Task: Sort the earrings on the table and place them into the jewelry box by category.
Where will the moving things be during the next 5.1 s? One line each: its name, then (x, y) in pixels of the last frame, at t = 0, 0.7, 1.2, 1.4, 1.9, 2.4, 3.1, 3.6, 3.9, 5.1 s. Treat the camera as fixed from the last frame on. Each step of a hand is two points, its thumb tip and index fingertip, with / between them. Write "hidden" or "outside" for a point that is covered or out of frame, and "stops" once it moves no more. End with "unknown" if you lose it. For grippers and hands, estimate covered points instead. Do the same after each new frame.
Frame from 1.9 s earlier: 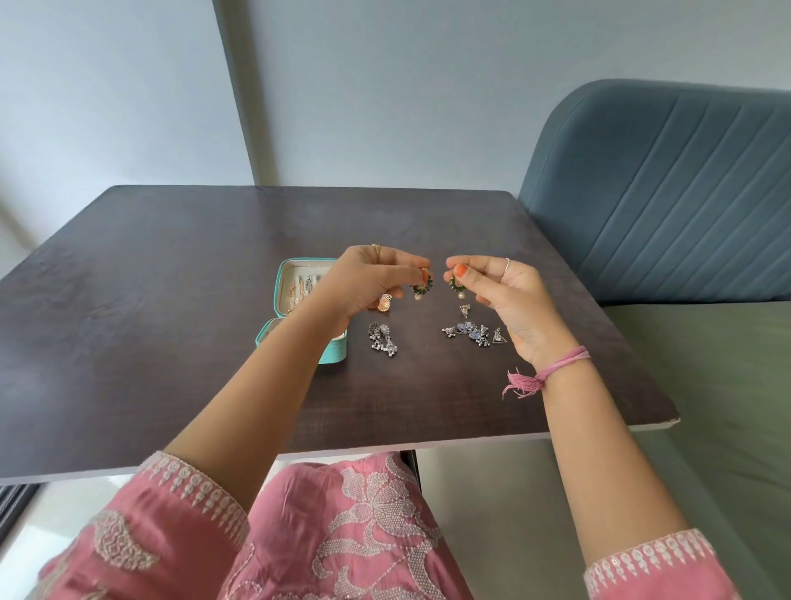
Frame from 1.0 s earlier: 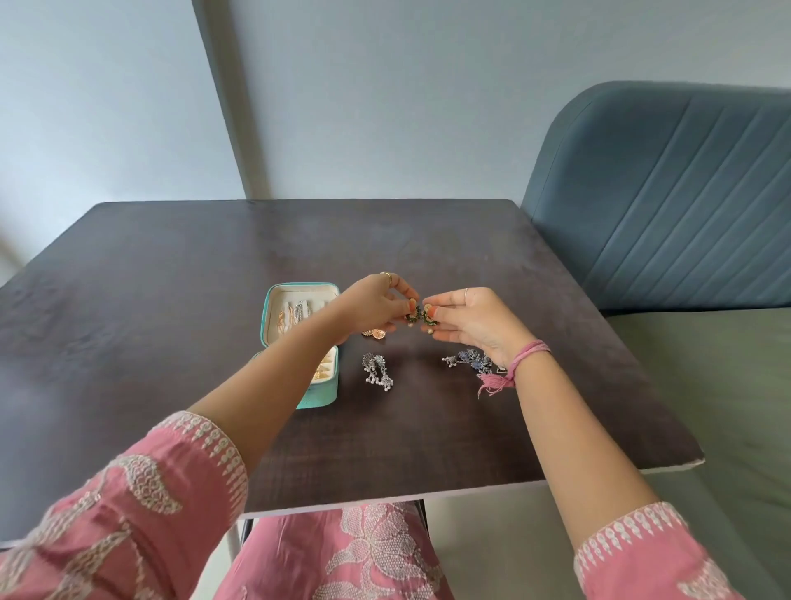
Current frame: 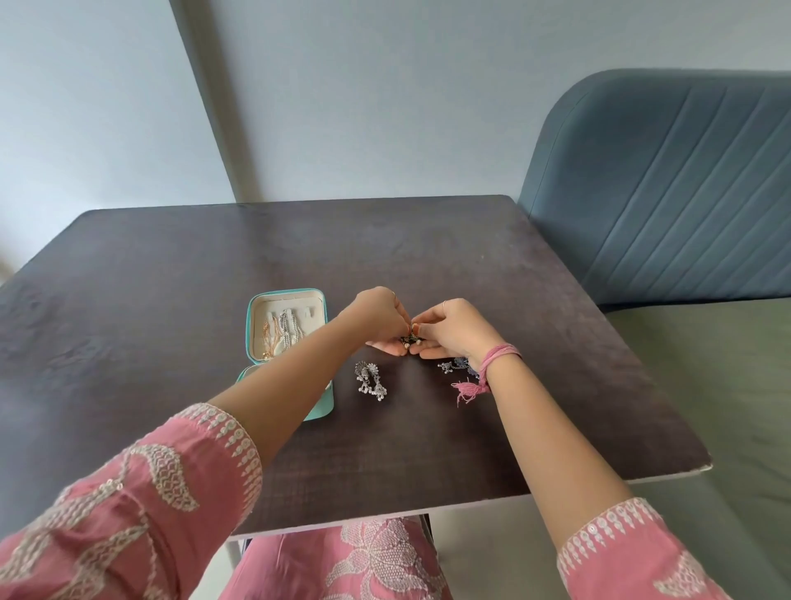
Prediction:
triangle earring: (463, 341) (463, 341) (463, 341) (463, 341) (463, 341) (463, 347) (479, 305) (442, 309) (429, 320) (402, 389)
triangle earring: (500, 370) (500, 370) (500, 370) (500, 370) (500, 370) (503, 369) (506, 322) (485, 319) (465, 329) (416, 387)
left hand: (403, 332)/(411, 335) (418, 305)/(410, 315) (407, 299)/(415, 303) (436, 309)/(443, 316) (464, 334)/(454, 342) (465, 334)/(456, 332) (470, 286)/(487, 289) (443, 281)/(454, 289) (438, 294)/(436, 296) (406, 378)/(406, 372)
right hand: (416, 328)/(411, 329) (412, 328)/(411, 327) (481, 298)/(471, 294) (508, 311)/(496, 306) (513, 342)/(508, 338) (504, 353)/(500, 354) (516, 315)/(509, 300) (488, 308)/(479, 291) (470, 309)/(454, 298) (419, 372)/(414, 364)

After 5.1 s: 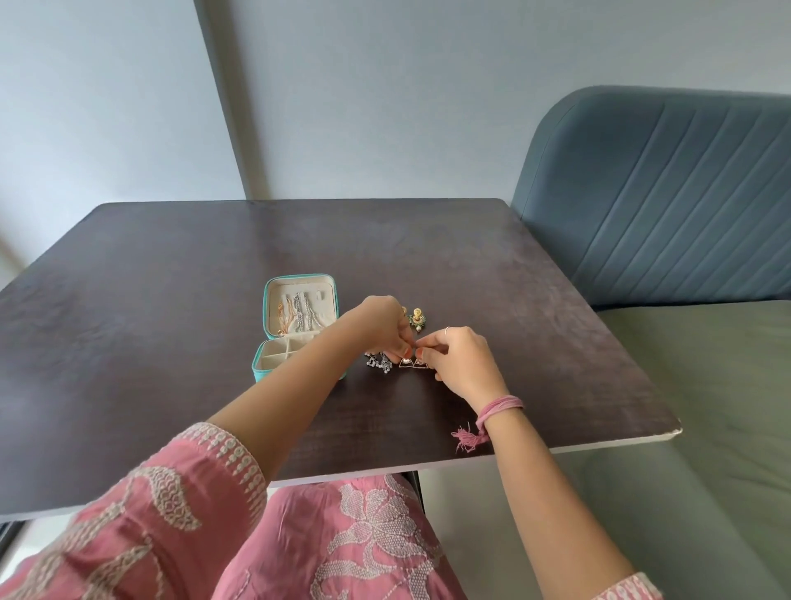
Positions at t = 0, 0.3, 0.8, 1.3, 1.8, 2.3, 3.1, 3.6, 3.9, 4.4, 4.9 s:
silver dangling bell earring: (454, 342) (454, 342) (454, 342) (454, 342) (458, 344) (468, 327) (470, 287) (465, 281) (466, 288) (459, 289) (442, 283)
silver dangling bell earring: (475, 347) (475, 347) (475, 347) (475, 347) (476, 349) (487, 329) (488, 285) (480, 282) (483, 284) (485, 284) (470, 284)
left hand: (409, 353)/(409, 349) (416, 350)/(410, 336) (422, 307)/(422, 315) (454, 321)/(457, 326) (457, 334)/(461, 341) (455, 309)/(466, 307) (460, 265)/(476, 254) (455, 250)/(468, 253) (475, 253)/(480, 254) (473, 250)/(472, 257) (449, 242)/(453, 241)
right hand: (422, 348)/(417, 342) (422, 346)/(416, 341) (495, 311)/(486, 302) (487, 333)/(478, 327) (473, 343)/(466, 341) (487, 307)/(482, 305) (492, 256)/(483, 250) (481, 255)/(472, 248) (486, 252)/(481, 245) (486, 260)/(476, 250) (475, 247)/(465, 238)

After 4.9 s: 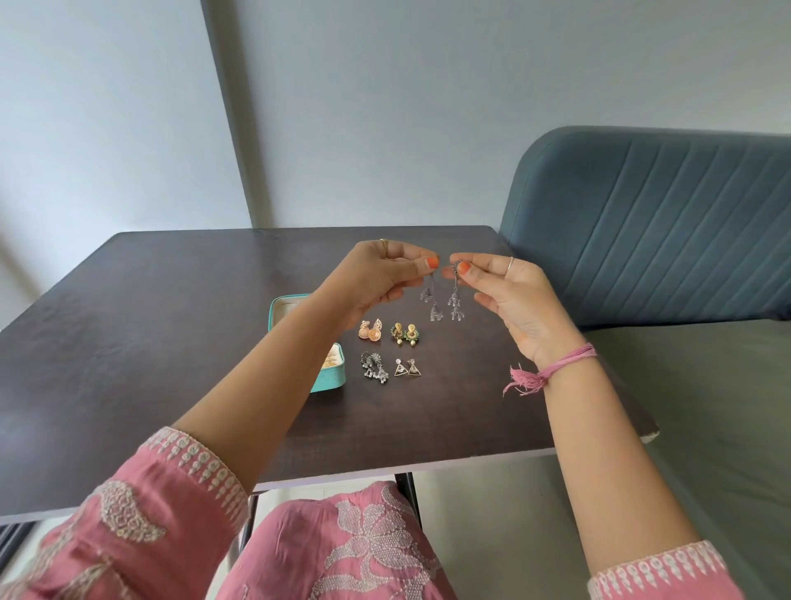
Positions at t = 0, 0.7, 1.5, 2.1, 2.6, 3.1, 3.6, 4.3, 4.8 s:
green and gold pearl-drop earring: (397, 333) (397, 333) (397, 333) (397, 333) (397, 333) (397, 333) (398, 336) (387, 294) (338, 288)
green and gold pearl-drop earring: (412, 334) (412, 334) (412, 334) (412, 334) (412, 334) (412, 334) (411, 335) (418, 302) (377, 298)
silver dangling bell earring: (430, 296) (385, 291) (360, 302) stops
silver dangling bell earring: (455, 296) (414, 283) (373, 297) (372, 306) stops
left hand: (436, 260)/(439, 259) (384, 271)/(383, 264) (362, 291)/(364, 289) (354, 288)/(359, 290) (378, 295)/(383, 300) (397, 322)/(395, 320) (398, 325)/(393, 320) (385, 289)/(387, 287) (341, 282)/(341, 277)
right hand: (459, 263)/(450, 256) (425, 261)/(419, 255) (376, 280)/(371, 276) (377, 291)/(370, 287) (426, 286)/(418, 279) (425, 313)/(419, 309) (412, 328)/(410, 326) (424, 295)/(420, 287) (378, 288)/(374, 282)

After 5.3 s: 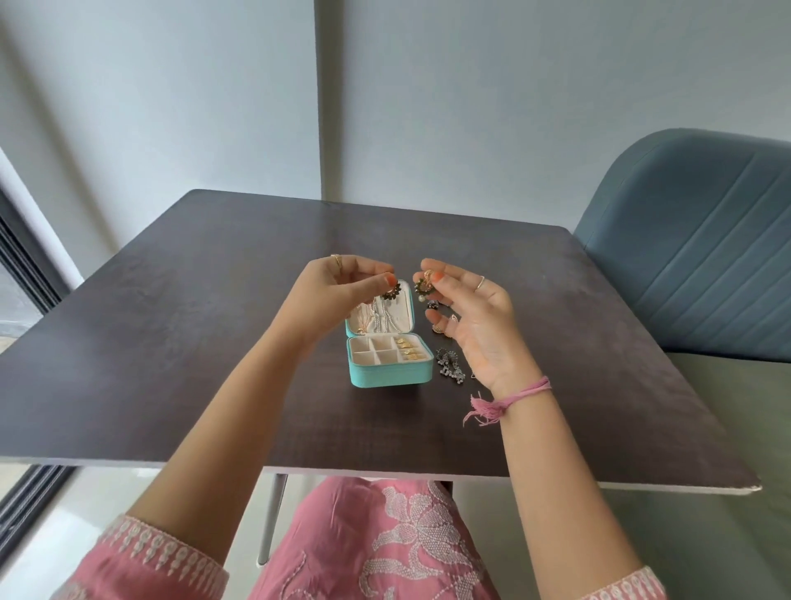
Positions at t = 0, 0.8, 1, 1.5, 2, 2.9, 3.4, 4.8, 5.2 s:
green and gold pearl-drop earring: (391, 291) (364, 371) (366, 379) (365, 386) (360, 392) stops
green and gold pearl-drop earring: (423, 285) (388, 353) (387, 355) (389, 357) (387, 361) (366, 372) (356, 389) stops
left hand: (391, 278)/(392, 273) (361, 365)/(363, 353) (363, 371)/(367, 362) (366, 377)/(369, 368) (364, 378)/(366, 369) (340, 367)/(352, 354) (338, 369)/(350, 354) (370, 315)/(385, 307) (450, 316)/(464, 314)
right hand: (431, 278)/(423, 267) (394, 352)/(387, 333) (391, 352)/(386, 335) (392, 355)/(386, 337) (391, 359)/(386, 342) (372, 368)/(364, 353) (361, 381)/(349, 370) (432, 343)/(432, 332) (491, 338)/(492, 329)

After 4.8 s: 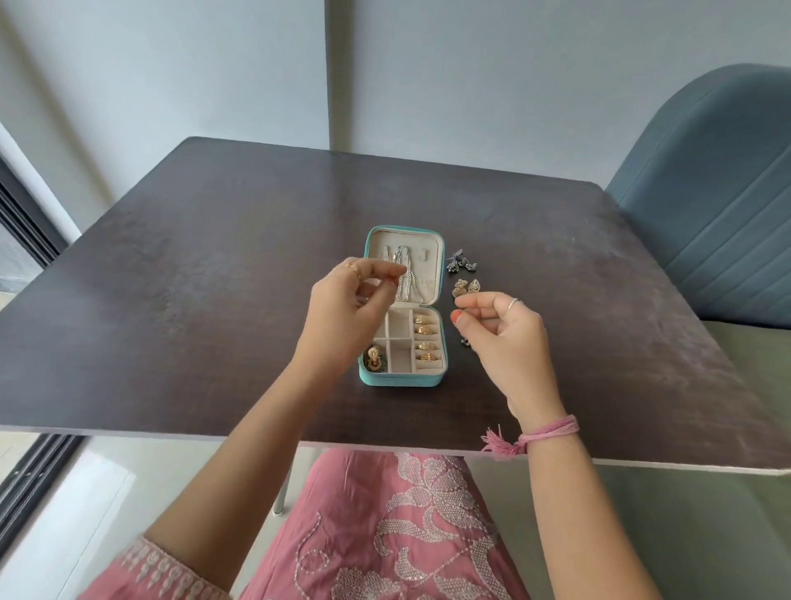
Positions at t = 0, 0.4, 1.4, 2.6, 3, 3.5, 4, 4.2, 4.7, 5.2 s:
triangle earring: (501, 341) (501, 341) (504, 342) (460, 291) (423, 302) (407, 325) (405, 339) (405, 344) (404, 356) (404, 356)
triangle earring: (516, 343) (516, 343) (518, 342) (500, 312) (469, 318) (444, 323) (446, 333) (443, 331) (441, 332) (416, 354)
left hand: (388, 281)/(406, 272) (478, 282)/(493, 280) (499, 331)/(502, 330) (461, 282)/(466, 274) (423, 290)/(425, 275) (408, 315)/(407, 305) (411, 339)/(412, 336) (404, 335)/(407, 338) (414, 331)/(407, 327) (357, 299)/(361, 304)
right hand: (456, 311)/(457, 300) (521, 307)/(523, 298) (514, 331)/(514, 333) (502, 300)/(499, 283) (468, 301)/(469, 288) (448, 310)/(443, 296) (445, 320)/(444, 306) (445, 322)/(444, 308) (442, 324)/(441, 310) (420, 341)/(415, 329)

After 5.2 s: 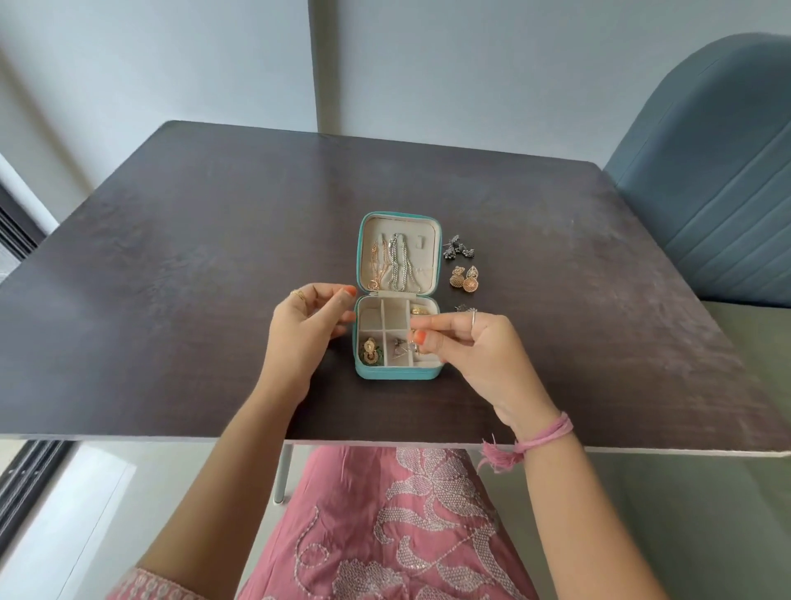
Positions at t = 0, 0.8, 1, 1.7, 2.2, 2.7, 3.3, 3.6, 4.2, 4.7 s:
peach stone drop earring: (457, 277) (457, 277) (457, 277) (457, 277) (458, 275) (460, 269) (455, 205) (436, 216) (386, 264) (370, 300)
peach stone drop earring: (471, 280) (471, 280) (471, 280) (471, 280) (471, 281) (476, 282) (475, 230) (466, 230) (436, 243) (424, 253)
left hand: (351, 291)/(355, 296) (337, 291)/(342, 290) (339, 288)/(342, 289) (455, 256)/(458, 256) (458, 270)/(449, 268) (465, 266)/(457, 269) (454, 198)/(462, 186) (432, 207)/(444, 193) (383, 248)/(387, 246) (375, 287)/(379, 278)
right hand: (418, 333)/(412, 321) (401, 341)/(393, 328) (428, 323)/(418, 311) (486, 268)/(484, 272) (469, 270)/(469, 273) (477, 270)/(474, 265) (490, 217)/(486, 207) (478, 215)/(473, 203) (447, 230)/(445, 217) (435, 243)/(431, 228)

